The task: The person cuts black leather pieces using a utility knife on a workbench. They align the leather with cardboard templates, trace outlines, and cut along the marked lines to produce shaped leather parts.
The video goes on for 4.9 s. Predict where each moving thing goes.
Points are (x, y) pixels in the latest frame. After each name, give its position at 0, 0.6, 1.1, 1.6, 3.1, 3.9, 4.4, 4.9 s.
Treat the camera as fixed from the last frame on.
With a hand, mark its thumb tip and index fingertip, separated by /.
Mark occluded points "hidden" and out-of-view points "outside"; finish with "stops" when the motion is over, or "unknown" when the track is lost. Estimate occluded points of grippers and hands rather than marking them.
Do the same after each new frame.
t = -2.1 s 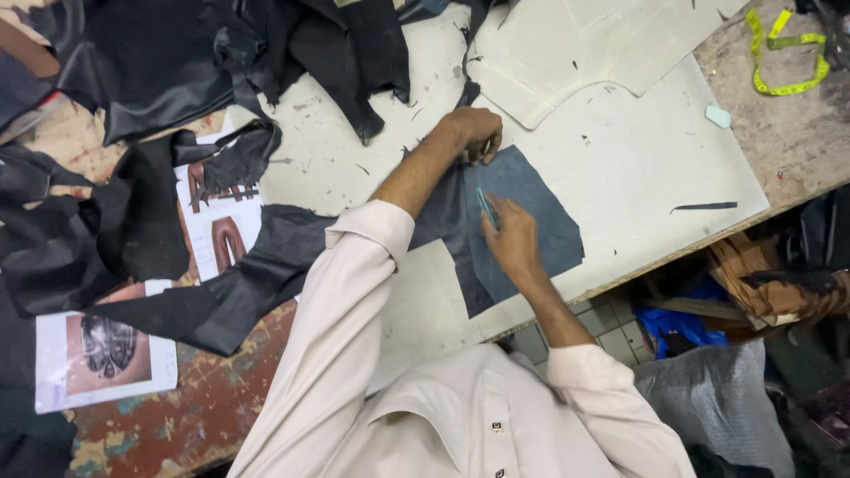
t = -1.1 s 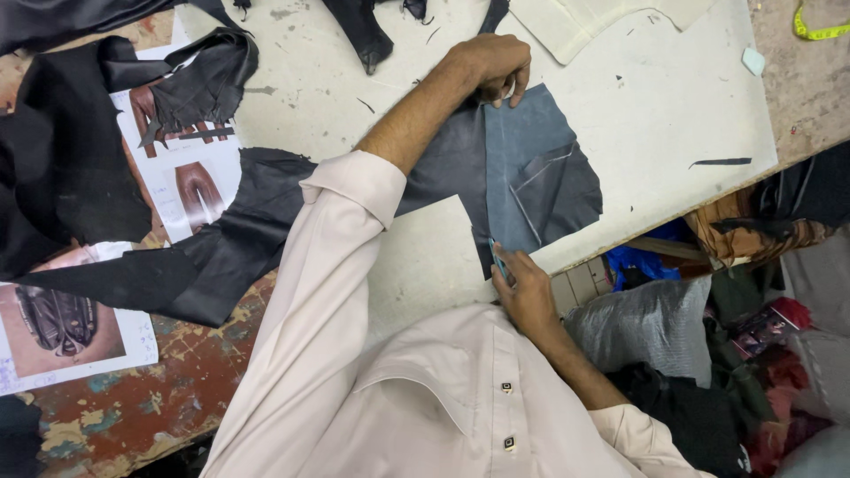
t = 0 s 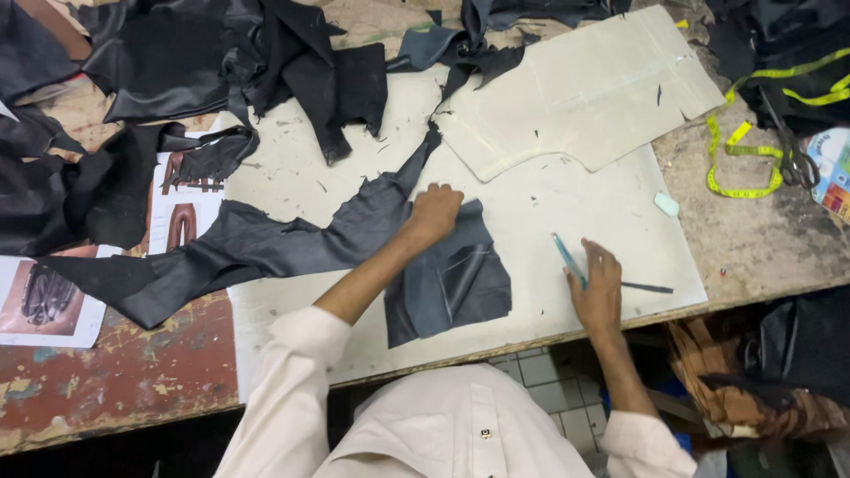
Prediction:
blue-grey shaped leather panel: (452, 272) (625, 86) outside outside stops
thin black leather strip: (647, 287) (607, 297) hidden hidden (649, 292) (649, 292) hidden hidden
black and blue-grey leather scrap: (438, 50) (438, 50) (438, 50) (419, 61) (478, 270) (533, 259) (455, 68) (404, 18)
long narrow black leather offcut: (272, 246) (272, 246) (272, 246) (272, 246) (272, 246) (272, 246) (272, 246) (339, 256)
left hand: (448, 211)/(454, 206) (626, 27)/(657, 20) outside (452, 52)/(438, 21) (389, 281)/(385, 261) (548, 297)/(561, 260) (396, 286)/(358, 269) (455, 273)/(446, 249)
right hand: (569, 272)/(584, 243) (622, 279)/(630, 258) unknown

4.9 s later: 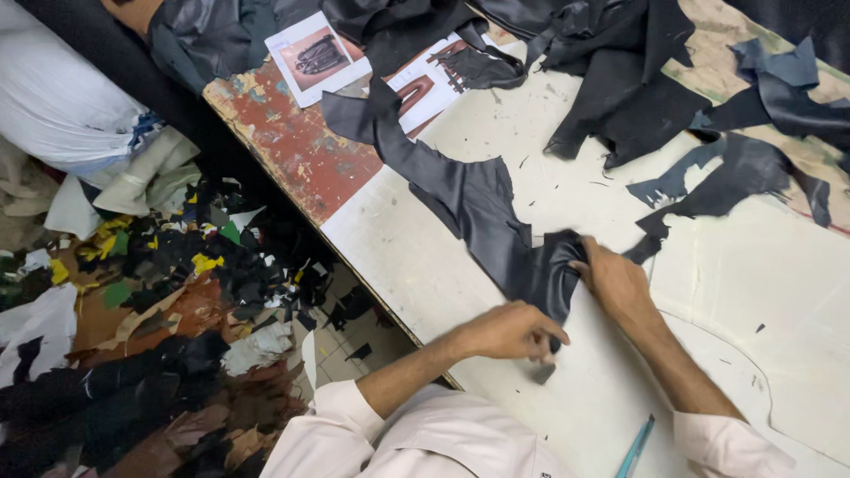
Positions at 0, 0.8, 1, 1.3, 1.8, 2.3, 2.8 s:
long narrow black leather offcut: (485, 226) (651, 354) (641, 352) (647, 354) (651, 361) (655, 366) (670, 368)
left hand: (545, 340)/(561, 317) (448, 245)/(467, 234) (428, 300)/(449, 279) (475, 275)/(459, 237) (471, 259)/(464, 229) (490, 269)/(505, 247) (526, 326)/(541, 284)
right hand: (573, 265)/(588, 238) outside outside outside outside outside outside

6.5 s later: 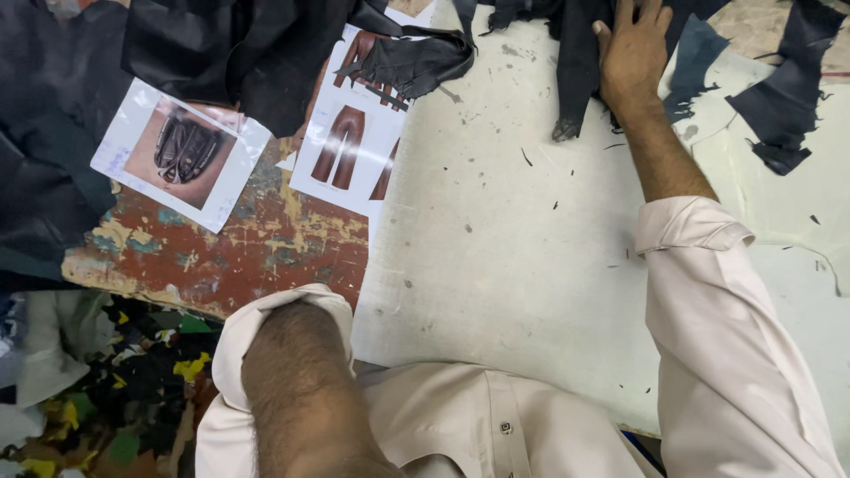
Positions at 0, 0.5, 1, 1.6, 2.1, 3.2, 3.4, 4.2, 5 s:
teal utility knife: (749, 395) (749, 395) (749, 395) (749, 395) (749, 395) (749, 395) (749, 395) (749, 395) (745, 414)
large ragged black leather hide: (591, 53) (595, 50) outside (651, 160) (610, 314) outside (632, 417) (629, 289) (603, 263)
right hand: (599, 27)/outside (595, 24)/outside outside (719, 152)/(692, 129) (592, 393)/(570, 354) outside outside outside (705, 380)/(732, 369)

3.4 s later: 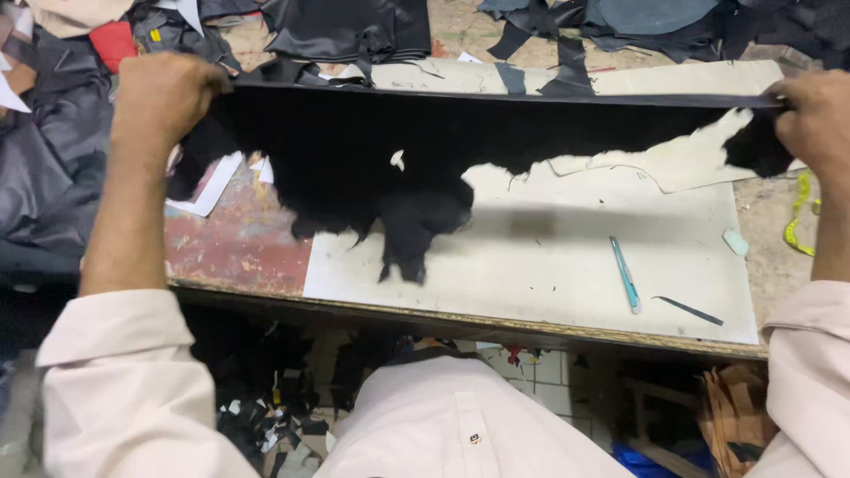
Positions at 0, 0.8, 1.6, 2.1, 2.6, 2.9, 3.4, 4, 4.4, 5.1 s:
teal utility knife: (624, 274) (624, 274) (649, 298) (666, 298) (706, 283) (709, 250) (752, 266) (753, 265) (749, 264) (744, 266)
large ragged black leather hide: (418, 146) (493, 205) (486, 212) (492, 215) (500, 208) (503, 212) (502, 218) stops
left hand: (217, 91)/(219, 87) (357, 236)/(366, 216) (341, 254)/(319, 227) (338, 264)/(319, 239) (336, 246)/(319, 223) (377, 201)/(356, 187) (369, 214)/(359, 202) (353, 221)/(361, 201) (345, 216)/(355, 192) (352, 260)/(325, 228)
right hand: (771, 107)/(762, 90) (750, 286)/(729, 251) (614, 301)/(629, 285) (655, 321)/(664, 312) (708, 310)/(718, 313) (725, 272)/(732, 279) (762, 295)/(769, 304) (762, 294)/(766, 302) (759, 291)/(764, 298) (760, 282)/(766, 292)

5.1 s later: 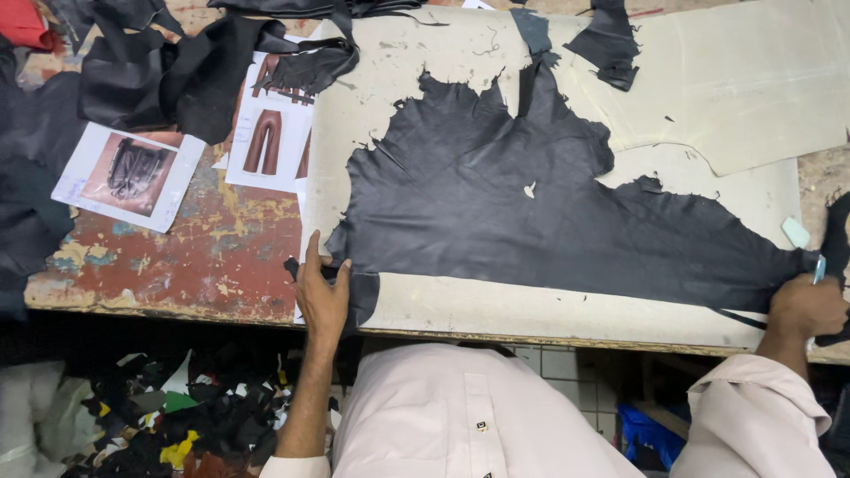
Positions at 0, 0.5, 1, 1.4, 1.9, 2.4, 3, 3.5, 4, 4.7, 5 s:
teal utility knife: (819, 271) (818, 271) (818, 270) (808, 278) (732, 319) (757, 353) (841, 319) (809, 293) (746, 253) (728, 247) (725, 245)
left hand: (348, 266)/(313, 232) (340, 261)/(320, 239) (338, 261)/(318, 239) (328, 268)/(305, 245) (526, 276)/(520, 241) (729, 281)/(734, 242) (744, 331)/(750, 302) (768, 353)/(755, 297) (732, 247)/(739, 218) (745, 241)/(740, 209) (741, 241)/(737, 207)
right hand: (815, 271)/(820, 281) (816, 270)/(822, 283) (813, 272)/(820, 285) (800, 280)/(809, 292) (739, 326)/(751, 310) (771, 361)/(780, 343) (849, 340)/(849, 324) (817, 302)/(812, 297) (746, 264)/(744, 274) (726, 261)/(731, 263) (722, 260)/(728, 259)

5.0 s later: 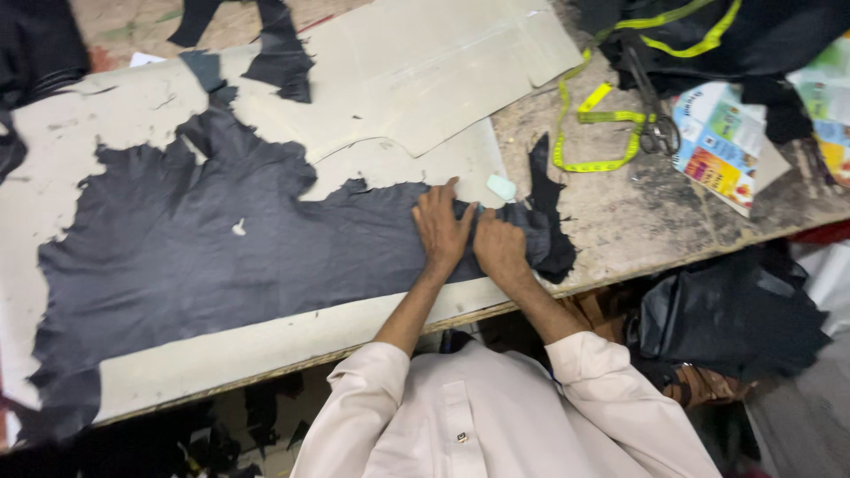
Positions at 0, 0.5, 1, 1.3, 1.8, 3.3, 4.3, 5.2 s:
teal utility knife: (481, 210) (487, 225) (486, 223) (518, 198) (464, 204) (401, 216) (394, 211) (412, 215)
left hand: (474, 206)/(455, 177) (456, 203)/(447, 177) (450, 211)/(450, 179) (409, 250)/(377, 209) (452, 232)/(450, 202) (374, 261)/(349, 205) (404, 247)/(364, 174) (399, 254)/(359, 176)
right hand: (483, 225)/(489, 221) (485, 233)/(492, 236) (486, 232)/(492, 236) (514, 207)/(507, 214) (467, 218)/(476, 220) (409, 218)/(399, 212) (402, 218)/(392, 213) (435, 221)/(416, 212)

